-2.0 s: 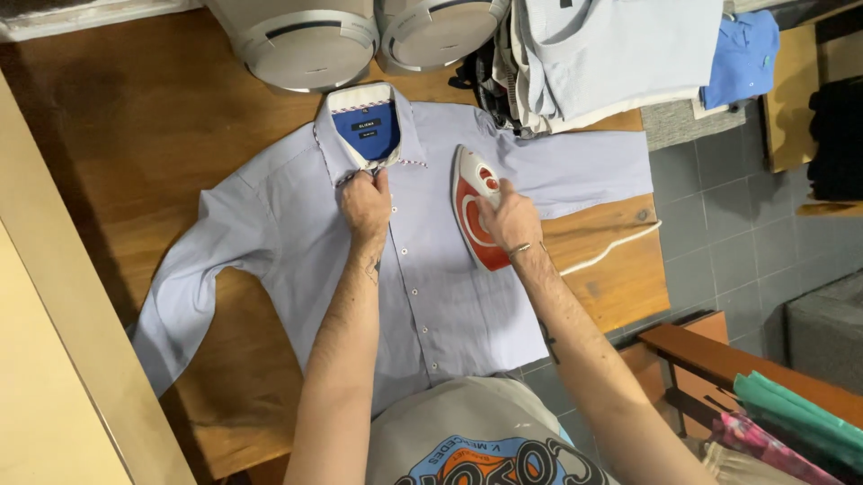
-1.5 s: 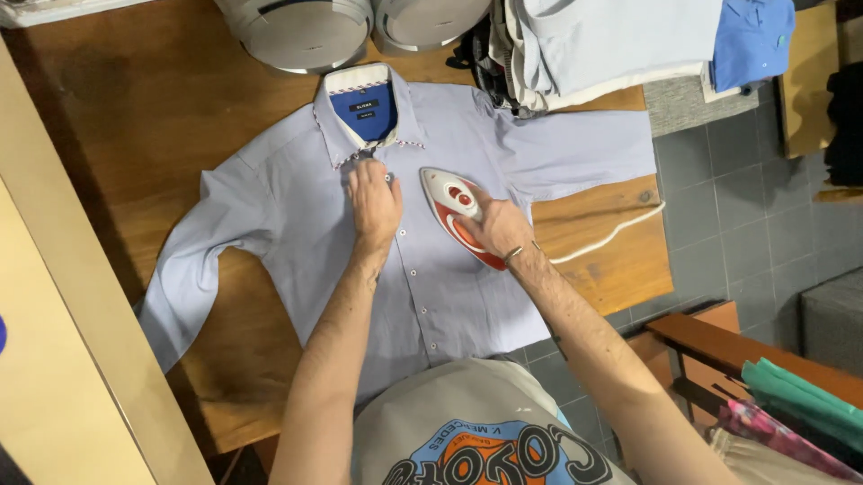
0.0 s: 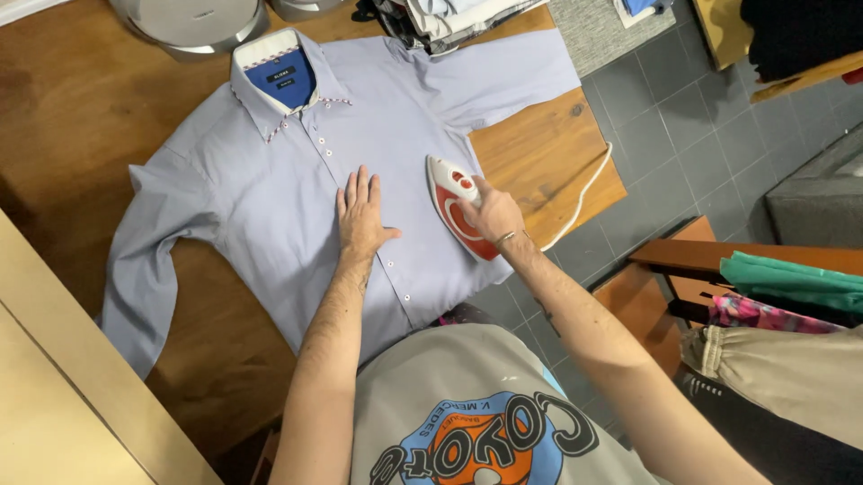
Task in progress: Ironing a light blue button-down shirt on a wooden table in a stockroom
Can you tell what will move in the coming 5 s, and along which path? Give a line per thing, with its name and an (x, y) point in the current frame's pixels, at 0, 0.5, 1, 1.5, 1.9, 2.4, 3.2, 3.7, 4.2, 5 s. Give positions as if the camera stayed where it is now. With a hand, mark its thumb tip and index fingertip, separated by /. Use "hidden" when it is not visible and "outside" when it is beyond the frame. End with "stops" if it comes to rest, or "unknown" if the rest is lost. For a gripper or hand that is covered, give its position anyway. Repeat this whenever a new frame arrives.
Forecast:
red and white steam iron: (464, 207) (468, 252) (474, 260) (497, 282) (505, 293) (488, 245) (479, 208) (440, 173) (404, 127) (400, 133)
left hand: (398, 237)/(374, 178) (376, 219)/(373, 190) (401, 298)/(392, 306) (405, 304)/(390, 311) (419, 303)/(397, 316) (427, 310)/(396, 316) (425, 312)/(396, 316) (428, 312)/(397, 317) (425, 315)/(392, 313) (418, 321)/(390, 316)
right hand: (459, 202)/(471, 181) (466, 269)/(457, 239) (476, 278)/(457, 251) (495, 302)/(480, 278) (504, 299)/(492, 269) (483, 238)/(485, 212) (478, 191)/(488, 182) (429, 153)/(439, 144) (391, 102)/(406, 90) (386, 109)/(395, 88)

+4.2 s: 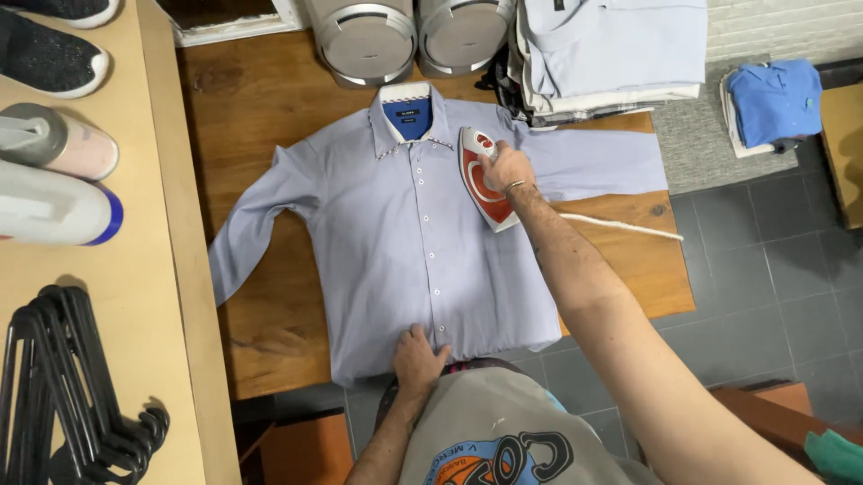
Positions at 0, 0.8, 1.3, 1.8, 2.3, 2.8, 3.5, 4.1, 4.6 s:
red and white steam iron: (485, 179) (481, 183) (471, 202) (458, 192) (476, 234) (507, 300) (535, 330) (542, 307) (598, 289)
left hand: (449, 349)/(420, 336) (441, 353)/(418, 338) (442, 347)/(417, 335) (440, 348)/(415, 335) (443, 345)/(417, 330) (445, 349)/(417, 334) (446, 345)/(421, 338) (445, 346)/(423, 340) (423, 347)/(413, 343)
right hand: (481, 156)/(497, 151) (475, 160)/(488, 147) (464, 184)/(475, 166) (447, 172)/(458, 155) (469, 222)/(476, 200) (507, 308)/(497, 276) (529, 342)/(516, 311) (539, 300)/(550, 274) (587, 304)/(575, 268)

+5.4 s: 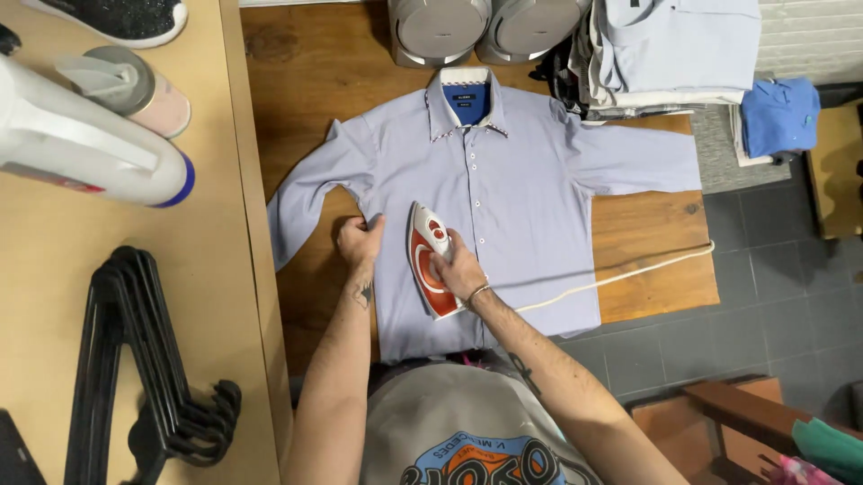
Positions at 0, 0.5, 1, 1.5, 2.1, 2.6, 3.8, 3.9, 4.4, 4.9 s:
red and white steam iron: (433, 260) (439, 215) (430, 189) (416, 151) (418, 193) (439, 191) (426, 259) (425, 261) (428, 285) (432, 310)
left hand: (384, 218)/(367, 221) (371, 210)/(361, 214) (370, 209)/(361, 214) (371, 208)/(361, 213) (369, 208)/(359, 213) (368, 210)/(358, 215) (362, 251)/(356, 245) (362, 249)/(356, 245) (361, 272)/(363, 276) (384, 354)/(382, 364)
right hand: (431, 256)/(446, 230) (434, 201)/(455, 188) (425, 179)/(439, 162) (412, 134)/(427, 121) (413, 187)/(427, 167) (423, 173)/(452, 164) (423, 263)/(423, 231) (420, 265)/(426, 232) (426, 292)/(421, 257) (433, 320)/(419, 285)

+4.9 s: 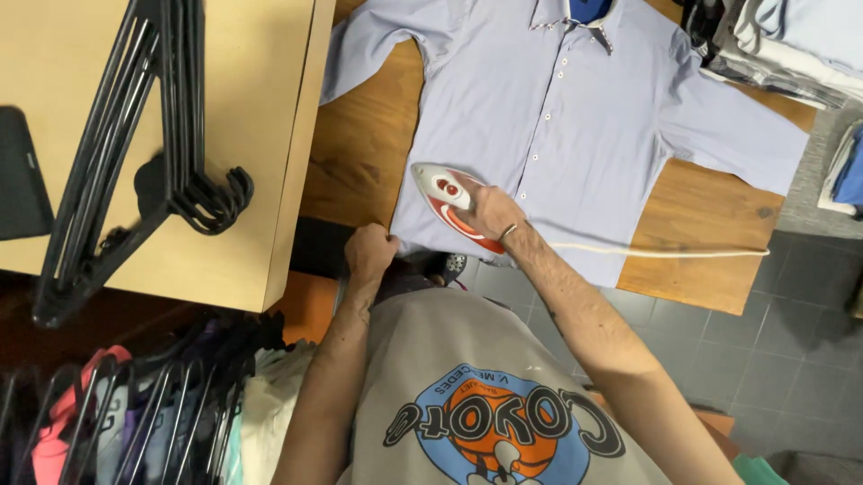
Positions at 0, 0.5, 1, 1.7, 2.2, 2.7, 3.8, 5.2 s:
red and white steam iron: (458, 206) (454, 231) (459, 241) (479, 191) (461, 160) (453, 207) (460, 185) (495, 90)
left hand: (393, 236)/(387, 245) (379, 246)/(379, 244) (367, 225)/(366, 221) (401, 156)/(402, 159) (392, 155)/(399, 159) (427, 128)/(418, 124) (420, 112)/(416, 109) (443, 78)/(448, 47)
right hand: (456, 215)/(455, 177) (447, 234)/(449, 199) (442, 250)/(438, 214) (474, 180)/(494, 165) (455, 151)/(472, 130) (444, 208)/(457, 179) (449, 188)/(458, 160) (493, 76)/(515, 70)

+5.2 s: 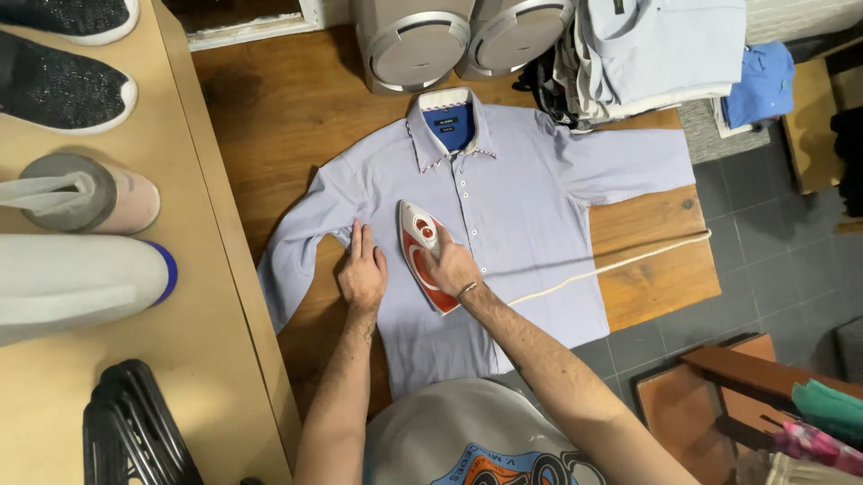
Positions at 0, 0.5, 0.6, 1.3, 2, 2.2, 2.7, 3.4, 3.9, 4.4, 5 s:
red and white steam iron: (427, 256) (400, 201) (395, 193) (406, 240) (427, 339) (442, 358) (563, 341) (614, 290) (706, 272) (717, 274) (704, 268)
left hand: (376, 252)/(368, 227) (368, 247)/(363, 226) (365, 247)/(361, 227) (361, 250)/(363, 229) (369, 247)/(361, 227) (364, 252)/(364, 225) (475, 325)/(474, 304) (529, 353)/(514, 314) stops
right hand: (420, 250)/(434, 228) (404, 189)/(420, 174) (396, 178)/(413, 163) (406, 234)/(420, 213) (422, 345)/(424, 307) (432, 370)/(426, 332) (546, 331)/(549, 302) (597, 273)/(606, 265) (695, 285)/(699, 267) (705, 285)/(707, 273) (688, 280)/(696, 263)

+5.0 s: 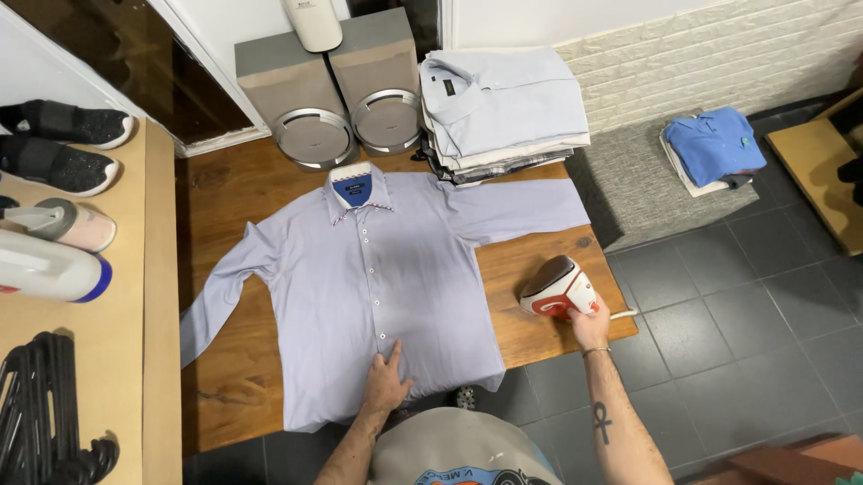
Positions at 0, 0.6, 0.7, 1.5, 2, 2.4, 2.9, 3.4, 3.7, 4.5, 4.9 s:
light blue button-down shirt: (374, 286) (374, 286) (374, 286) (374, 286) (378, 282) (405, 278) (413, 325) (436, 347) (449, 352) outside (368, 458)
left hand: (413, 381)/(398, 340) (412, 380)/(398, 340) (410, 378)/(399, 341) (282, 282)/(282, 273) (257, 258)/(248, 257) (327, 349)/(326, 345) (391, 245)/(409, 244) (423, 324)/(443, 304) (400, 370)/(409, 349) outside outside
right hand: (569, 310)/(575, 292) (564, 309)/(585, 301) (575, 320)/(597, 318) (429, 374)/(434, 374) (379, 319)/(379, 314) (360, 300)/(365, 278) (363, 363)/(365, 365) (400, 359)/(393, 350) (409, 374)/(393, 342) (513, 448)/(495, 433) (562, 373)/(548, 369)

